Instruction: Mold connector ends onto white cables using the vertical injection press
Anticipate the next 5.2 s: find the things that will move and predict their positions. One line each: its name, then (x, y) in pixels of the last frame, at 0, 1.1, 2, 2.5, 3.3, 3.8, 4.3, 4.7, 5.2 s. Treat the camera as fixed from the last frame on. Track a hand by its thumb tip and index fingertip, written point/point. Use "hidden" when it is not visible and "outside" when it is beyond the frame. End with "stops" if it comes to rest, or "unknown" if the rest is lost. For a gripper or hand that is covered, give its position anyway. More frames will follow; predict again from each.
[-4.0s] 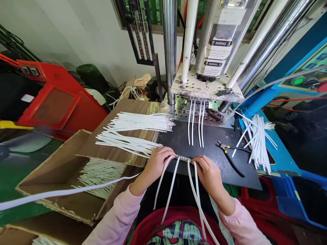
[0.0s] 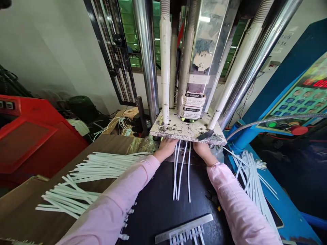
metal jig bar: (184, 228) (184, 228) (184, 228) (184, 228) (184, 228) outside outside outside (165, 226)
bunch of four white cables: (188, 239) (188, 239) (188, 239) (188, 239) (188, 239) outside outside outside outside
white cable: (181, 170) (177, 173) stops
plastic molding runner: (186, 233) (186, 233) (186, 233) (186, 233) (186, 233) outside outside hidden hidden
left hand: (174, 143)/(178, 140) (179, 143)/(182, 140) outside/(128, 213) outside/(133, 211) outside/(134, 212) outside/(173, 239) (150, 225)/(152, 229) (148, 222)/(152, 226) (152, 240)/outside

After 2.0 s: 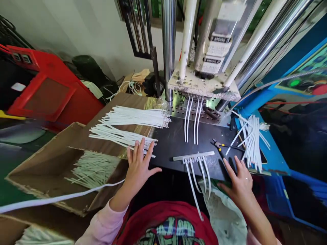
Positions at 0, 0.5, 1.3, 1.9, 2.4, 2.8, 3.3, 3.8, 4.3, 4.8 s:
metal jig bar: (194, 156) (194, 156) (194, 156) (187, 158) (187, 157) (189, 156) (183, 145) (180, 148) (187, 147) (173, 151)
bunch of four white cables: (199, 178) (199, 178) (199, 178) (194, 193) (181, 182) (182, 180) (179, 178) (181, 185) (136, 137) (124, 136)
plastic molding runner: (194, 159) (194, 159) (194, 159) (217, 165) (243, 172) hidden hidden hidden hidden hidden
left hand: (158, 165)/(153, 142) (149, 162)/(156, 142) (154, 163)/(157, 143) (183, 159)/(186, 156) (171, 146)/(172, 151) (170, 143)/(172, 148) (175, 150)/(179, 159) (191, 167)/(192, 182) (111, 94)/(135, 87) (150, 143)/(149, 136)
right hand: (222, 177)/(225, 159) (222, 175)/(224, 158) (223, 176)/(225, 159) (186, 164)/(190, 161) (252, 154)/(246, 160) (239, 188)/(232, 184) (187, 149)/(190, 154) (191, 152)/(194, 151) (192, 152)/(194, 150) (182, 155)/(181, 151)

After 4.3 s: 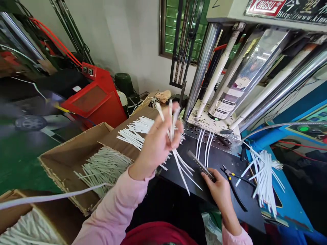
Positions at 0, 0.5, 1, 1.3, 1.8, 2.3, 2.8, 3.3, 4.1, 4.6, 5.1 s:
metal jig bar: (201, 166) (188, 167) (188, 166) (188, 166) (188, 166) (188, 166) (193, 170) (194, 171) (191, 174) stops
bunch of four white cables: (175, 146) (145, 144) hidden hidden hidden hidden hidden hidden hidden hidden hidden
white cable: hidden hidden hidden hidden (161, 123) (184, 205) (170, 184) (179, 200) (182, 205) stops
white cable: hidden hidden hidden hidden (187, 131) (243, 212) (221, 212) (216, 216) (213, 212) stops
white cable: hidden hidden hidden hidden hidden hidden hidden hidden hidden (196, 144) (235, 225)
left hand: (173, 116)/(183, 113) (167, 155)/(166, 148) (172, 143)/(173, 144) (172, 144)/(172, 146) (161, 114)/(166, 113) (184, 155)/(187, 156) (190, 163)/(193, 164) (189, 168)/(190, 170) (173, 141)/(175, 142) (177, 136)/(177, 137) (157, 161)/(160, 164)
right hand: (204, 172)/(205, 172) (193, 174)/(192, 169) (181, 146)/(180, 144) (182, 145)/(181, 145) (196, 135)/(193, 133) (213, 166)/(211, 165) (199, 170)/(197, 172) (198, 173)/(195, 174) (180, 144)/(180, 143) (216, 152)/(214, 151) (217, 181)/(215, 178)

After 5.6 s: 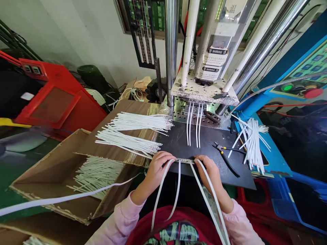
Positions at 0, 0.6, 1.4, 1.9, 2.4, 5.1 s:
metal jig bar: hidden hidden hidden hidden (193, 137) (197, 161)
metal jig bar: (184, 161) (184, 160) (187, 161) (186, 160) (189, 141) hidden
white cable: (200, 126) (200, 126) (200, 126) (200, 126) (217, 176) hidden
white cable: (188, 124) (188, 124) (188, 124) (188, 124) (197, 172) hidden
white cable: (190, 125) (190, 125) (190, 125) (190, 125) (202, 176) hidden
white cable: (197, 125) (197, 125) (197, 125) (197, 125) (212, 175) hidden
white cable: (178, 192) (177, 190) (176, 186) (177, 167) (160, 173) (190, 126)
white cable: (207, 203) (208, 200) (197, 188) (190, 169) (182, 179) (195, 128)
white cable: (159, 193) (168, 190) (168, 185) (171, 167) (155, 173) (188, 125)
white cable: (216, 199) (218, 199) (202, 191) (195, 173) (194, 183) (199, 128)
plastic molding runner: hidden hidden hidden hidden (195, 139) (197, 165)
left hand: (173, 160)/(176, 160) (174, 158)/(177, 159) (175, 161)/(179, 158) (174, 161)/(178, 158) (173, 145)/(176, 142) unknown
right hand: (197, 161)/(195, 161) (196, 160)/(194, 161) (209, 119)/(207, 115) (201, 101)/(202, 97) (213, 124)/(212, 131) (219, 152)/(219, 137)

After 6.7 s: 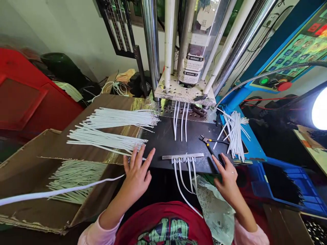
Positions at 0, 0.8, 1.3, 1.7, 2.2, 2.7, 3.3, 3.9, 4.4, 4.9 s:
metal jig bar: (183, 157) (177, 148) (172, 142) (179, 148) (179, 143) (188, 134) (169, 151) (162, 149) (162, 149) (171, 151)
white cable: (195, 176) (194, 167) (182, 174) (191, 188) (183, 179) (195, 164) hidden hidden hidden hidden
white cable: (181, 194) (178, 176) (155, 173) (164, 183) (172, 161) hidden hidden hidden hidden hidden
white cable: (182, 179) (181, 170) (164, 174) (170, 183) (178, 161) hidden hidden hidden hidden hidden
white cable: (191, 177) (190, 169) (173, 173) (184, 185) (182, 165) (192, 159) hidden hidden hidden hidden
white cable: hidden hidden hidden hidden hidden hidden hidden hidden (93, 115) (150, 199)
white cable: hidden hidden hidden hidden hidden hidden hidden hidden (206, 134) (200, 185)
plastic molding runner: (183, 160) (191, 144) hidden hidden hidden hidden hidden hidden hidden hidden
left hand: (146, 169)/(155, 150) (165, 148)/(167, 146) (154, 137)/(152, 144) (163, 141)/(165, 142) (173, 164)/(173, 180) (189, 167)/(191, 183) (124, 119)/(130, 128) (145, 126)/(150, 126) (136, 108)/(140, 107) (147, 143)/(152, 141)
right hand: (217, 175)/(213, 156) (198, 140)/(193, 144) (231, 195)/(224, 184) (190, 149)/(188, 155) (184, 147)/(188, 148) (189, 141)/(192, 143) (174, 155)/(173, 151) (153, 131)/(153, 132) (236, 126)/(239, 124) (183, 153)/(181, 152)

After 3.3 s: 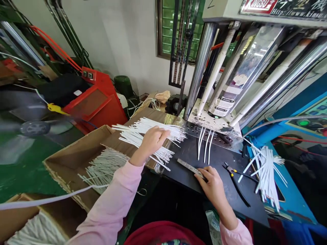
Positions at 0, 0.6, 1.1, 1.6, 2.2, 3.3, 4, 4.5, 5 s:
metal jig bar: (192, 169) (185, 165) (185, 165) (193, 170) (195, 171) (193, 176) (191, 175) (187, 174) (187, 174)
white cable: hidden hidden (157, 126) (189, 202) (172, 190) (181, 201) (178, 204) stops
white cable: hidden hidden (236, 162) (224, 216) (182, 202) (196, 209) stops
left hand: (170, 132)/(170, 139) (176, 140)/(178, 141) (178, 125)/(180, 125) (184, 155)/(190, 154) (193, 164)/(195, 167) (190, 172)/(191, 174) (182, 159)/(188, 160) (175, 141)/(176, 144) unknown
right hand: (197, 174)/(196, 170) (180, 146)/(180, 147) (270, 162)/(274, 161) (208, 175)/(205, 174) (203, 172)/(200, 173) (202, 176)/(198, 177) (203, 171)/(198, 170) (180, 141)/(179, 142) (178, 142)/(178, 142)

